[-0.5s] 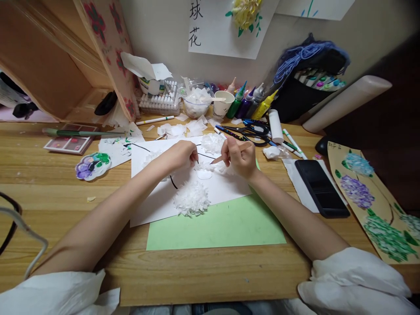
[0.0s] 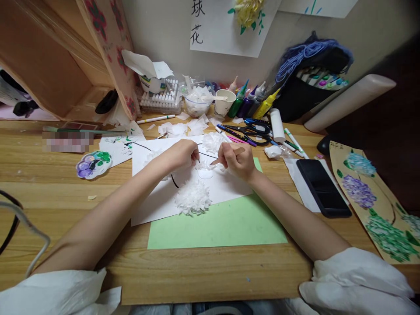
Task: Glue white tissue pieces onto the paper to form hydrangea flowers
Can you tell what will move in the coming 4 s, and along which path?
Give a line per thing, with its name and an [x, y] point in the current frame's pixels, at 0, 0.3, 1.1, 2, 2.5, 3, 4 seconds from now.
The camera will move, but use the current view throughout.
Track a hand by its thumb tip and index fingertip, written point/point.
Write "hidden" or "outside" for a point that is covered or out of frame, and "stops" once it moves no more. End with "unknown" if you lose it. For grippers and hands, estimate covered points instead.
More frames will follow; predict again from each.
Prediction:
wooden craft stick: [228, 157] [226, 158] [231, 156] [231, 155] [221, 159] [248, 143] [246, 143]
left hand: [188, 159]/[197, 160] [188, 159]/[197, 160] [188, 161]/[196, 161] [188, 161]/[196, 161] [188, 160]/[197, 162] [187, 152]/[190, 154] [175, 133]/[173, 132]
right hand: [223, 144]/[223, 166] [221, 145]/[222, 167] [230, 142]/[229, 165] [228, 140]/[226, 164] [212, 149]/[215, 166] [263, 124]/[242, 149] [254, 125]/[237, 149]

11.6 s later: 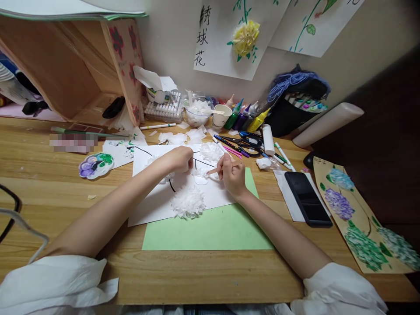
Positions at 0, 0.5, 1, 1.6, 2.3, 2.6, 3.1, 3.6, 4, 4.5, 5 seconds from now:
wooden craft stick: [224, 169] [243, 164] [248, 160] [247, 161] [244, 162] [244, 162] [244, 162] [247, 167] [232, 180] [217, 181] [214, 178]
white tissue piece: hidden hidden [180, 137] [177, 136] [175, 132] [174, 134] [179, 127] [201, 179] [198, 180] [194, 179] [193, 180]
left hand: [184, 170]/[190, 170] [182, 162]/[187, 164] [176, 142]/[176, 138] [172, 131]/[174, 131] [175, 125]/[174, 126] [174, 129]/[174, 129] [178, 126]/[176, 128] [203, 174]/[203, 174] [196, 178]/[197, 178] [195, 174]/[196, 173] [186, 172]/[190, 169]
right hand: [224, 155]/[219, 173] [249, 151]/[233, 164] [252, 150]/[237, 157] [253, 149]/[237, 158] [250, 151]/[235, 159] [249, 151]/[234, 160] [247, 152]/[233, 161] [251, 156]/[236, 164] [234, 172]/[223, 184] [213, 174]/[209, 184] [211, 172]/[209, 184]

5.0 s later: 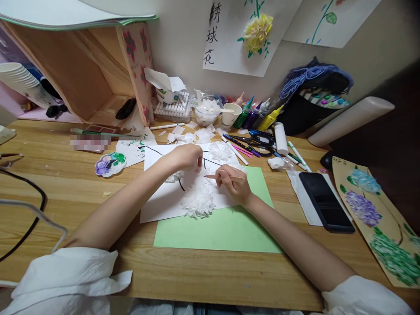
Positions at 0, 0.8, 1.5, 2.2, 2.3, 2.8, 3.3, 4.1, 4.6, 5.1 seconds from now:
wooden craft stick: [224, 178] [227, 177] [227, 175] [223, 173] [223, 174] [222, 176] [238, 175] [256, 170] [233, 178] [229, 173]
white tissue piece: hidden hidden hidden hidden hidden [188, 138] [182, 134] [212, 180] [209, 178] [208, 178]
left hand: [195, 171]/[199, 169] [186, 173]/[193, 174] [187, 172]/[193, 174] [186, 174]/[192, 173] [186, 174]/[192, 173] [186, 173]/[192, 174] [179, 136]/[180, 132] [212, 179]/[210, 179] [207, 170]/[208, 170] [186, 171]/[191, 171]
right hand: [221, 171]/[218, 183] [226, 169]/[221, 183] [227, 166]/[221, 181] [223, 163]/[219, 177] [225, 164]/[220, 178] [215, 168]/[217, 182] [239, 167]/[227, 180] [261, 159]/[245, 170] [232, 169]/[226, 183] [227, 164]/[222, 177]

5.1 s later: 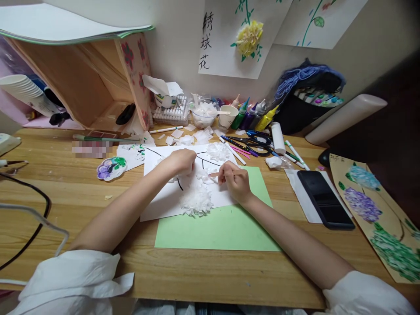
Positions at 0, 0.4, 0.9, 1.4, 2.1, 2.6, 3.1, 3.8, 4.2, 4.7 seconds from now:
wooden craft stick: [227, 173] [231, 174] [227, 175] [223, 172] [224, 167] [238, 172] [238, 172] [243, 172] [248, 174] [261, 178]
white tissue piece: hidden hidden hidden hidden hidden [186, 139] [187, 139] [208, 158] [214, 175] [222, 170]
left hand: [185, 173]/[190, 172] [186, 173]/[191, 173] [186, 173]/[191, 172] [186, 174]/[191, 173] [186, 173]/[190, 172] [187, 168]/[191, 168] [184, 138]/[184, 139] [208, 155]/[205, 158] [214, 172]/[215, 172] [227, 166]/[225, 166]
right hand: [224, 165]/[220, 177] [230, 164]/[224, 179] [224, 166]/[220, 180] [220, 162]/[218, 176] [222, 158]/[219, 171] [240, 162]/[230, 176] [241, 162]/[230, 174] [248, 161]/[234, 173] [258, 163]/[243, 176] [271, 167]/[255, 181]

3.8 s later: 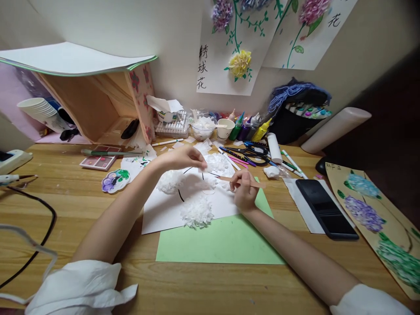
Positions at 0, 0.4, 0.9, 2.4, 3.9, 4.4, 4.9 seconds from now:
wooden craft stick: [241, 182] [246, 184] [258, 189] [237, 181] [232, 183] [234, 183] [231, 188]
white tissue piece: [207, 170] [214, 186] [221, 181] [216, 186] stops
left hand: [207, 167]/[204, 169] [214, 182]/[215, 182] [226, 176]/[224, 177] [193, 172]/[196, 172] stops
right hand: [245, 172]/[233, 183] [255, 174]/[242, 186] [266, 178]/[253, 191] [237, 171]/[231, 184] [227, 175]/[227, 189] [233, 174]/[230, 190] [228, 181]/[228, 194]

